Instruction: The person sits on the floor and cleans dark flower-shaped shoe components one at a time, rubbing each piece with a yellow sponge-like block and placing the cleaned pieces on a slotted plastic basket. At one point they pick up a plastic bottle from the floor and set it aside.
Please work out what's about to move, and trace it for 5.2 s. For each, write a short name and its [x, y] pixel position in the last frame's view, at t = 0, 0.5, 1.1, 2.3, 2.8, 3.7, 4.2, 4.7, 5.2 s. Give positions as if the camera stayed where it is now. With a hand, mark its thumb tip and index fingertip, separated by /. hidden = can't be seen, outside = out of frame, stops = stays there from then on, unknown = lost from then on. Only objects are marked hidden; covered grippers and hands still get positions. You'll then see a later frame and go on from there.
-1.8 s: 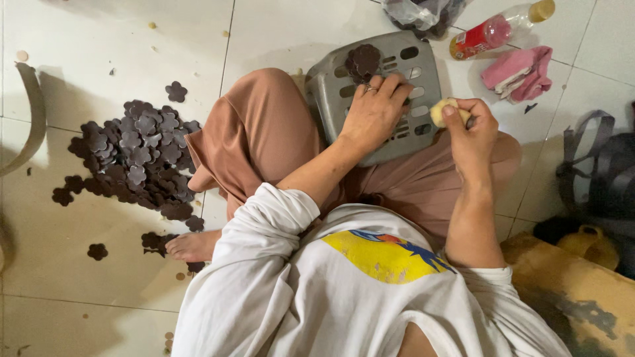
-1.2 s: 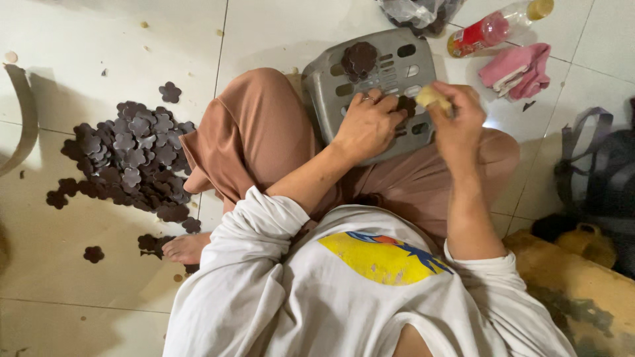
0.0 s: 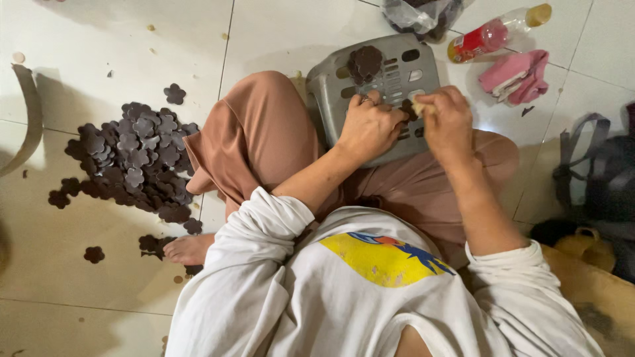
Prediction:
yellow sponge: [422, 106] [444, 107] [440, 110] [424, 127] [428, 127] [545, 10] [543, 6] [546, 12] [553, 13]
dark flower-shaped piece: [408, 110] [406, 110] [405, 120] [407, 124] stops
left hand: [397, 125]/[401, 119] [401, 123]/[402, 102] [411, 123]/[409, 118] [400, 116]/[396, 114] [399, 118]/[395, 116] [396, 119]/[393, 117] stops
right hand: [428, 108]/[422, 100] [446, 110]/[447, 99] [440, 114]/[442, 100] [424, 128]/[430, 121] [425, 126]/[427, 119] outside [519, 23]/outside [477, 26]/outside [499, 11]/outside

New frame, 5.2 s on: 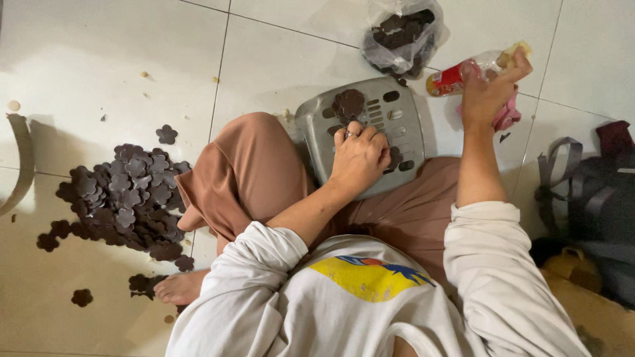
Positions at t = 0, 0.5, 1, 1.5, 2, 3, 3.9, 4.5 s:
yellow sponge: [517, 53] [538, 80] [557, 106] [511, 55] [513, 48] [412, 142] [412, 156] [400, 147]
plastic bottle with red label: [472, 72] [530, 64] [517, 65] [467, 76] [462, 71] stops
right hand: [469, 50]/[532, 21] [561, 72]/[539, 63] [548, 56]/[564, 66] [453, 58]/[518, 31] [495, 58]/[500, 50] [417, 148]/[424, 143] [421, 157]/[421, 154] [402, 155]/[407, 150]

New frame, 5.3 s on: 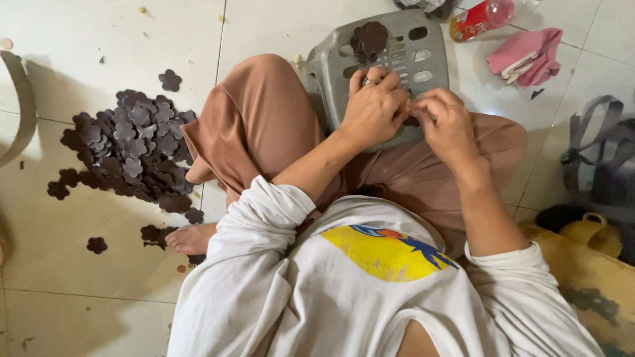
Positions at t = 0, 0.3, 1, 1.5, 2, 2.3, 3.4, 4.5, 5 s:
yellow sponge: [415, 106] [416, 97] [421, 102] [426, 96] [422, 93] [427, 89] [473, 79] [483, 83] [481, 87]
dark flower-shaped piece: hidden hidden hidden hidden hidden hidden [376, 32] [381, 27] [402, 39]
left hand: [401, 111]/[400, 108] [401, 115]/[400, 110] [400, 112]/[399, 110] [401, 111]/[398, 110] [402, 110]/[399, 106] [400, 108]/[397, 106] [401, 108]/[406, 101] [380, 43]/[367, 8] [398, 63]/[387, 39]
right hand: [419, 110]/[419, 105] [427, 107]/[427, 99] [428, 105]/[434, 101] [427, 103]/[431, 100] [427, 99]/[433, 95] [428, 95]/[433, 92] [485, 72]/[489, 67] [496, 76]/[499, 72] [495, 81]/[496, 73]

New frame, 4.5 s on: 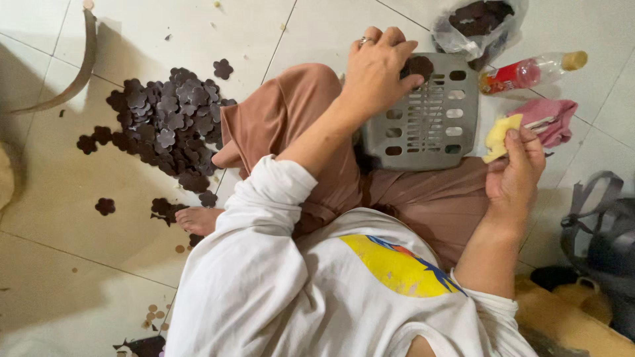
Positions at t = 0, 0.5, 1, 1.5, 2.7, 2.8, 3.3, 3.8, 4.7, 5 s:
yellow sponge: [500, 136] [498, 139] [446, 135] [447, 133] hidden hidden hidden hidden [443, 125] [445, 123]
dark flower-shaped piece: [419, 67] [434, 82] [435, 112] [435, 139] [447, 129] [448, 130] [447, 129] [450, 129] [435, 140] [435, 138]
left hand: [418, 79]/[412, 47] [429, 100]/[423, 78] [433, 136]/[437, 125] [429, 144]/[435, 128] [442, 135]/[460, 100] [443, 133]/[460, 101] [442, 136]/[457, 106] [439, 135]/[456, 110] [424, 145]/[446, 107] [425, 147]/[446, 109]
right hand: [513, 132]/[516, 129] [512, 136]/[514, 130] [440, 139]/[447, 136] [450, 140]/[454, 137] [452, 126]/[453, 126] [453, 124]/[454, 125] [449, 127]/[450, 125] [462, 119]/[462, 118] [451, 129]/[447, 127] [456, 127]/[449, 124]

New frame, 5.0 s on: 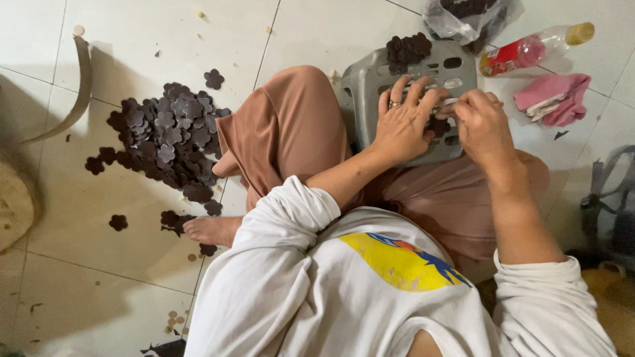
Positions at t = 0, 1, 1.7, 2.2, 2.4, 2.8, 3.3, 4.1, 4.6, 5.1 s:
yellow sponge: [446, 110] [484, 99] [452, 114] hidden hidden hidden [442, 115] [475, 106] [457, 111] [467, 122]
left hand: [427, 137]/[446, 96] [442, 124]/[436, 123] [443, 112]/[440, 102] [447, 108]/[447, 97] [448, 109]/[446, 100] [440, 112]/[440, 102] [431, 118]/[430, 111] [430, 119]/[428, 115] stops
right hand: [459, 113]/[451, 111] [492, 107]/[493, 100] [452, 120]/[453, 117] [458, 111]/[466, 114] [460, 103]/[465, 106] [450, 103]/[457, 106] [445, 117]/[449, 114] [473, 111]/[476, 106] [462, 114]/[466, 110] [472, 122]/[475, 118]

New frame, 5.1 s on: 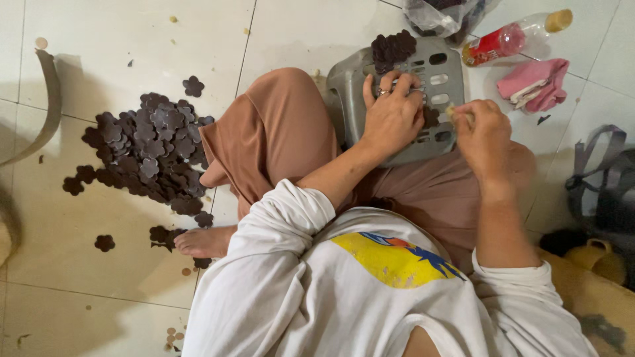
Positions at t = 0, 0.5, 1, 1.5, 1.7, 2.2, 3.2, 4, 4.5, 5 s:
yellow sponge: [453, 113] [451, 115] [459, 108] [437, 98] [437, 93] [450, 71] [446, 83] stops
dark flower-shaped piece: [430, 117] [429, 116] [427, 103] [423, 102] [424, 104] [439, 91] stops
left hand: [416, 112]/[415, 111] [420, 108]/[417, 103] [420, 104]/[426, 95] [412, 104]/[419, 101] [409, 108]/[420, 103] [430, 88]/[439, 78] [431, 91]/[439, 80] [429, 90]/[435, 79] [430, 92]/[436, 81] [430, 94]/[434, 85]
right hand: [458, 113]/[461, 108] [459, 111]/[463, 106] [470, 100]/[468, 91] [436, 109]/[439, 101] [438, 100]/[442, 94] [450, 74]/[456, 77] [449, 86]/[453, 85] [449, 87]/[449, 84] [445, 92]/[452, 74] [447, 94]/[453, 81]

